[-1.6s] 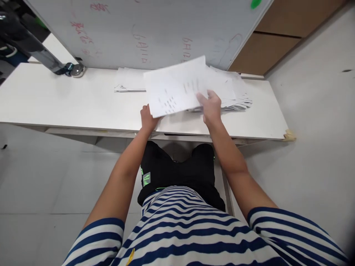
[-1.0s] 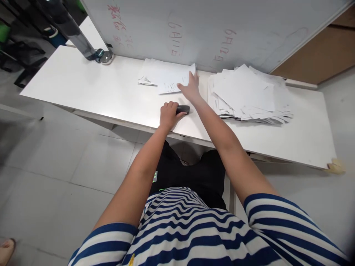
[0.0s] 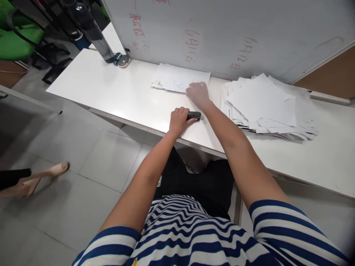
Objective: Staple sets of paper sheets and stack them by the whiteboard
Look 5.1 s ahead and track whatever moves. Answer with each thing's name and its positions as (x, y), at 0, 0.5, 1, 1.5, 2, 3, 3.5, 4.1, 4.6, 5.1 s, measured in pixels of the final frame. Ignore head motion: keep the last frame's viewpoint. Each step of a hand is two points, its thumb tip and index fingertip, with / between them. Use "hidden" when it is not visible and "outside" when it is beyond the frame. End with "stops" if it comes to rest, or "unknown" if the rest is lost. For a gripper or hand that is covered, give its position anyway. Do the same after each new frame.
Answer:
white paper set: hidden hidden (271, 100) (271, 102) (267, 103) (274, 116) (226, 138) (233, 138) (233, 126) (242, 122)
left hand: (195, 119)/(188, 114) (195, 118)/(189, 114) (194, 117)/(188, 111) (193, 116)/(186, 110) (193, 116)/(186, 111) (206, 127)/(200, 111) (204, 132)/(199, 127) (213, 138)/(209, 127) (209, 128)/(199, 129) (221, 130)/(216, 125)
right hand: (188, 91)/(187, 93) (185, 92)/(182, 87) (243, 110)/(250, 105) (286, 106)/(285, 93) (254, 105)/(262, 102) (292, 142)/(269, 129) (286, 157)/(253, 144) (260, 147)/(269, 133) (253, 142)/(249, 134) (247, 137)/(240, 128)

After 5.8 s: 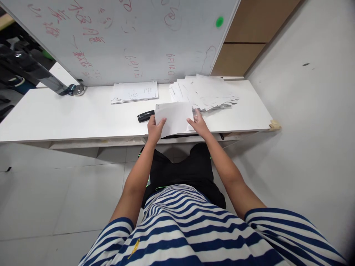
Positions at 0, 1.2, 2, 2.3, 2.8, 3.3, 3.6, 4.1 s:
black stapler: (147, 115) (147, 115) (151, 116) (151, 118) (154, 121) stops
white paper set: (175, 119) (179, 121) (182, 129) (179, 129) (173, 132) (174, 130) stops
left hand: (165, 118)/(161, 117) (169, 124)/(166, 122) (153, 118)/(151, 114) (154, 121)/(153, 116) (160, 123)/(157, 119) (159, 108)/(154, 107) (160, 109)/(157, 109) (153, 110)/(153, 109)
right hand: (187, 119)/(193, 108) (192, 123)/(191, 121) (195, 130)/(194, 128) (192, 130)/(191, 127) (185, 131)/(185, 130) stops

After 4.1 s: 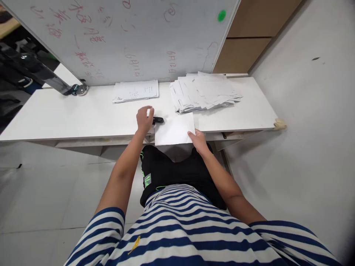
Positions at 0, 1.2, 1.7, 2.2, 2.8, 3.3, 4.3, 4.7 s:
white paper set: (175, 129) (191, 120) (145, 95) (136, 90) (133, 90) stops
left hand: (152, 109)/(153, 108) (154, 116)/(154, 118) (156, 117)/(155, 118) (157, 116)/(155, 119) (155, 115)/(154, 118) stops
right hand: (188, 130)/(186, 130) (205, 121)/(204, 121) (161, 97)/(162, 99) (141, 95)/(144, 89) (196, 91)/(205, 83) (206, 89)/(211, 93) (206, 93)/(207, 91) (212, 89)/(207, 96)

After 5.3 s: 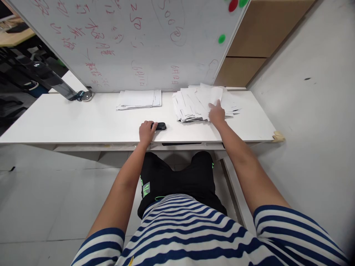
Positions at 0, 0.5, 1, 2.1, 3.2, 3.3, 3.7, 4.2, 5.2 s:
white paper set: (214, 98) (215, 98) (215, 98) (184, 114) (183, 128) (180, 125) (181, 125) (183, 128) (174, 127)
left hand: (155, 123)/(155, 124) (155, 123)/(154, 124) (155, 122)/(154, 124) (164, 123)/(161, 117) (165, 130)/(159, 130) (162, 129)/(156, 130) (165, 131)/(161, 129) (167, 128)/(164, 127) (161, 131)/(160, 132)
right hand: (211, 109)/(209, 103) (206, 106)/(207, 105) (208, 106)/(206, 106) (208, 128)/(205, 127) (202, 132)/(199, 129) (203, 130)/(204, 126) (203, 127)/(199, 122) (202, 129)/(196, 126) (184, 130)/(183, 131)

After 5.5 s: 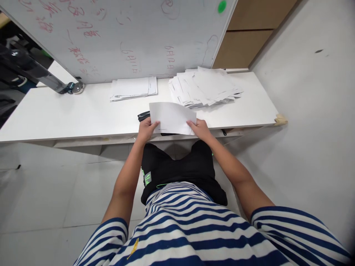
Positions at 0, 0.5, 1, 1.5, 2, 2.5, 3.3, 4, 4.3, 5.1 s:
black stapler: (146, 115) (151, 116) (152, 119) (153, 121) (154, 120) (154, 120) (151, 116) stops
white paper set: (172, 119) (182, 126) (179, 127) (172, 130) (172, 131) (172, 132) (188, 121) (146, 94) (135, 87) (130, 88)
left hand: (159, 121)/(158, 120) (153, 118)/(152, 113) (154, 121)/(153, 116) (157, 123)/(156, 116) (161, 108)/(156, 107) (160, 107)/(156, 106) (152, 119)/(150, 114) (154, 120)/(151, 116) (154, 121)/(152, 117) (152, 119)/(150, 115)
right hand: (187, 121)/(186, 123) (193, 129)/(194, 130) (190, 130)/(190, 131) (182, 132)/(183, 133) (183, 134)/(182, 135) (182, 135)/(181, 135) (202, 119)/(201, 119) unknown

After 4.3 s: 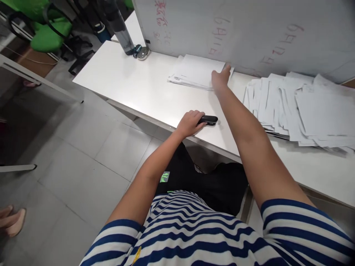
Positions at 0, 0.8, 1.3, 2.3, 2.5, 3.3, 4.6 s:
white paper set: hidden (342, 111) (348, 111) (350, 115) (341, 123) (249, 138) (242, 140)
left hand: (205, 123)/(204, 117) (203, 120)/(203, 113) (203, 120)/(203, 113) (202, 120)/(202, 112) (202, 119)/(202, 112) (223, 125)/(214, 116) (226, 133)/(220, 122)
right hand: (213, 73)/(217, 65) (291, 113)/(313, 110) (304, 116)/(305, 116) (326, 122)/(312, 127) (325, 125)/(305, 128) (285, 154)/(270, 147) (258, 149)/(254, 146)

